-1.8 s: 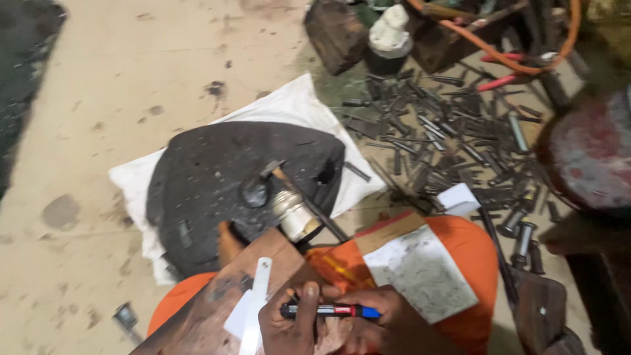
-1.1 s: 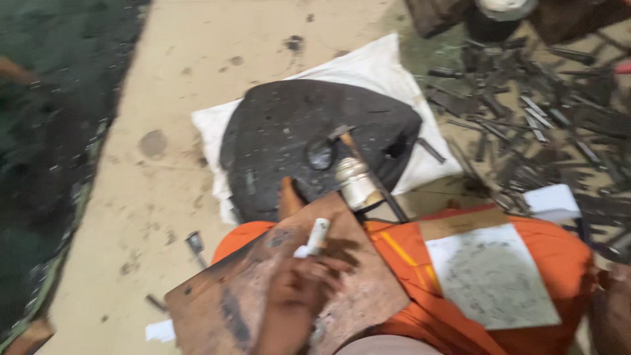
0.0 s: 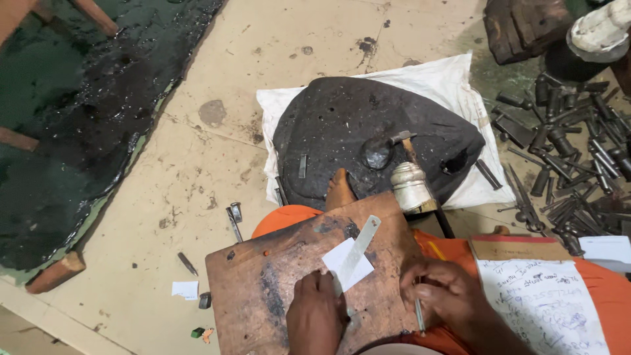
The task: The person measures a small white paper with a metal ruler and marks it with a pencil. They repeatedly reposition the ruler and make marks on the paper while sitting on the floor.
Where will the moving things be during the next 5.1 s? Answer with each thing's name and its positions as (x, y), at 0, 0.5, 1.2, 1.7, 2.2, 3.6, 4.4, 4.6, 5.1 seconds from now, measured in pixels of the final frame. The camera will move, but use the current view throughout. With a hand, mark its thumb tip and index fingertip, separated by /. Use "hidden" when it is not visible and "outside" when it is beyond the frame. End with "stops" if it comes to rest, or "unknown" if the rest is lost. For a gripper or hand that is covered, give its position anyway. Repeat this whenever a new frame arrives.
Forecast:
metal ruler: (357, 253) (355, 250) (336, 261) (491, 279) outside (433, 287) (384, 277) stops
silver ornamental metal piece: (411, 188) (411, 188) (411, 188) (411, 188) (408, 176) (323, 281) (319, 285) stops
left hand: (339, 304)/(329, 281) (336, 296)/(329, 266) (339, 288)/(327, 254) (415, 194)/(395, 143) (444, 203)/(414, 155) (309, 321)/(332, 248) (303, 308)/(301, 265) stops
right hand: (416, 291)/(407, 291) (382, 305)/(373, 286) (354, 266)/(343, 259) (517, 319)/(513, 307) (595, 336)/(605, 304) (478, 325)/(466, 292) (423, 298)/(406, 267) (413, 306)/(396, 271) (408, 306)/(386, 266)

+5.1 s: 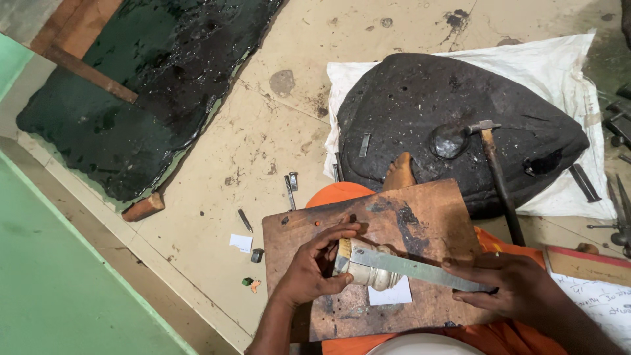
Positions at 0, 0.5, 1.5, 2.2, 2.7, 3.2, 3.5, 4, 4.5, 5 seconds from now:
metal ruler: (434, 274) (438, 276) (443, 277) (451, 274) (450, 273) (449, 274) (450, 274) (450, 277) (453, 277) (461, 248)
left hand: (350, 282)/(354, 237) (350, 283)/(353, 240) (349, 285)/(352, 243) (349, 279)/(354, 239) (349, 277)/(353, 236) (349, 279)/(354, 237) (350, 278)/(353, 236) (349, 279)/(353, 238) (350, 277)/(353, 237) (368, 265)/(351, 225)
right hand: (458, 305)/(440, 260) (453, 302)/(443, 266) (454, 302)/(440, 267) (479, 293)/(452, 267) (481, 294)/(450, 267) (470, 298)/(448, 265) (467, 298)/(444, 264) (466, 303)/(446, 267) (469, 312)/(449, 268) (479, 294)/(488, 260)

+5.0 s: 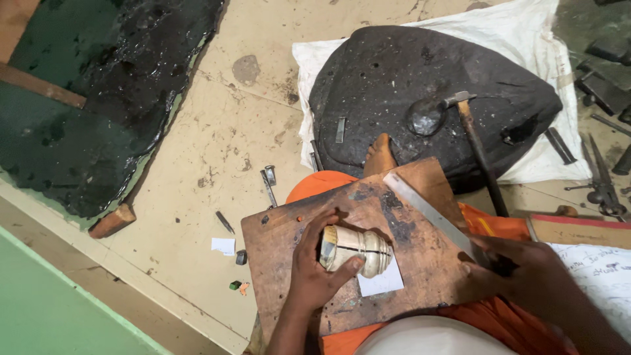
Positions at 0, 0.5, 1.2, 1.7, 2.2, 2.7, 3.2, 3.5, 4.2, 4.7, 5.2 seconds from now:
metal ruler: (449, 229) (440, 250) (434, 236) stops
small white folded paper: (381, 277) (381, 277) (381, 277) (377, 273) (419, 271) (418, 281) (439, 272) (441, 272) (444, 273) (434, 292) (441, 272)
silver ornamental metal piece: (355, 251) (252, 264) (246, 313) (244, 310) (240, 319) stops
left hand: (357, 258)/(335, 219) (238, 259)/(223, 243) (248, 292)/(235, 286) (241, 286)/(229, 280) (338, 263)/(350, 241) (402, 278)/(405, 260) (425, 295)/(426, 270) (432, 297)/(430, 273) (425, 297)/(426, 284) (407, 288)/(407, 281) (401, 270)/(402, 266)
right hand: (469, 271)/(476, 236) (463, 289)/(455, 250) (442, 262)/(440, 225) (399, 298)/(391, 269) (452, 301)/(438, 287) (477, 294)/(469, 270) (461, 284)/(460, 272) (454, 297)/(452, 270) (462, 292)/(450, 276) (492, 277)/(482, 266) (454, 286)/(456, 291)

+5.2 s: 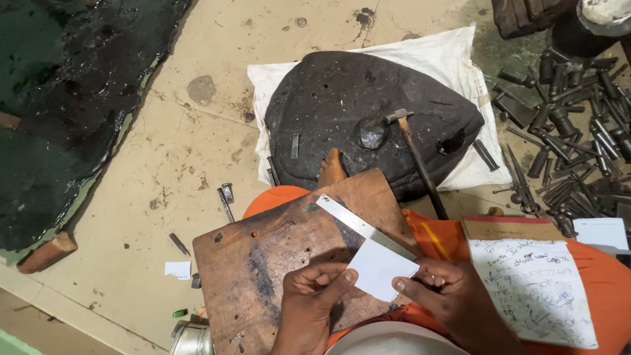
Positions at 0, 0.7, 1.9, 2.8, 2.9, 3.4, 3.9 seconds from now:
small white folded paper: (381, 270) (379, 278) (373, 279) (391, 291) stops
left hand: (350, 275)/(352, 270) (357, 297)/(361, 273) (349, 278)/(340, 244) (362, 274)/(365, 269) (367, 280)/(371, 273) (368, 294)/(370, 287) (372, 287)/(370, 291)
right hand: (399, 285)/(402, 290) (408, 283)/(407, 274) (409, 281)/(401, 264) (429, 260)/(412, 261) (422, 278)/(410, 276) (416, 275)/(413, 273) (414, 282)/(419, 282)

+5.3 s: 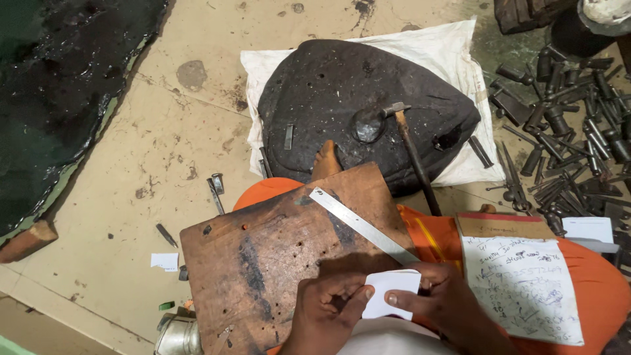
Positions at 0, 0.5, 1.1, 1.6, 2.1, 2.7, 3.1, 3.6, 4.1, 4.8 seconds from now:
small white folded paper: (390, 294) (382, 287) (383, 282) (378, 278) (367, 268) (385, 283) (395, 293) (383, 284) (372, 277) (374, 283)
left hand: (366, 291)/(369, 287) (357, 286)/(355, 276) (357, 283)/(354, 272) (352, 281)/(350, 269) (342, 280)/(340, 269) (360, 288)/(356, 278) (370, 294)/(367, 282) (358, 287)/(356, 280) (351, 283)/(347, 273) (360, 281)/(343, 250)
right hand: (394, 302)/(385, 287) (407, 280)/(402, 274) (402, 277)/(405, 274) (394, 276)/(397, 283) (406, 264)/(404, 284) (408, 274)/(404, 274) (417, 262)/(414, 281) (407, 279)/(405, 282) (397, 284)/(398, 295) (395, 281)/(396, 278)

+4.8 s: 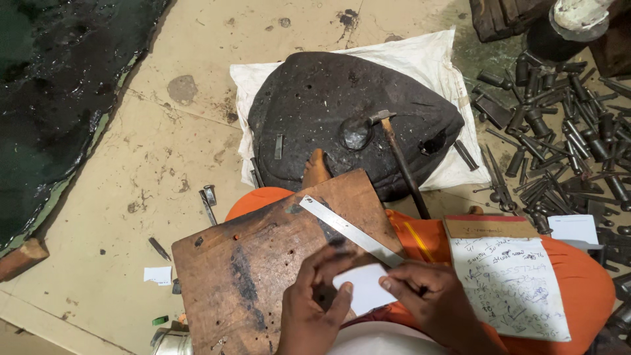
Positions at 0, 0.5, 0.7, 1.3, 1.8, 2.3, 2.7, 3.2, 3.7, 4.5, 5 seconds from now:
metal ruler: (371, 245) (371, 245) (371, 245) (363, 248) (341, 246) (355, 238) (410, 252) (419, 241) (435, 227) (413, 264) (404, 264)
small white folded paper: (365, 288) (366, 312) (355, 302) (320, 273) (306, 268) (308, 269) (318, 268) (326, 255) (331, 254) stops
left hand: (349, 286)/(333, 256) (361, 293)/(365, 300) (334, 282)/(339, 294) (328, 260)/(324, 238) (306, 284)/(291, 247) (317, 297)/(294, 241) (320, 287)/(315, 242) (308, 249)/(313, 224) (327, 256)/(327, 237) (279, 269)/(278, 257) (288, 273)/(285, 263)
right hand: (385, 285)/(386, 282) (378, 317)/(380, 309) (383, 314)/(380, 302) (401, 314)/(400, 301) (394, 275)/(393, 245) (404, 263)/(405, 246) (432, 251)/(431, 245) (404, 252)/(391, 253) (425, 242)/(416, 225) (434, 273)/(424, 245) (423, 274)/(413, 249)

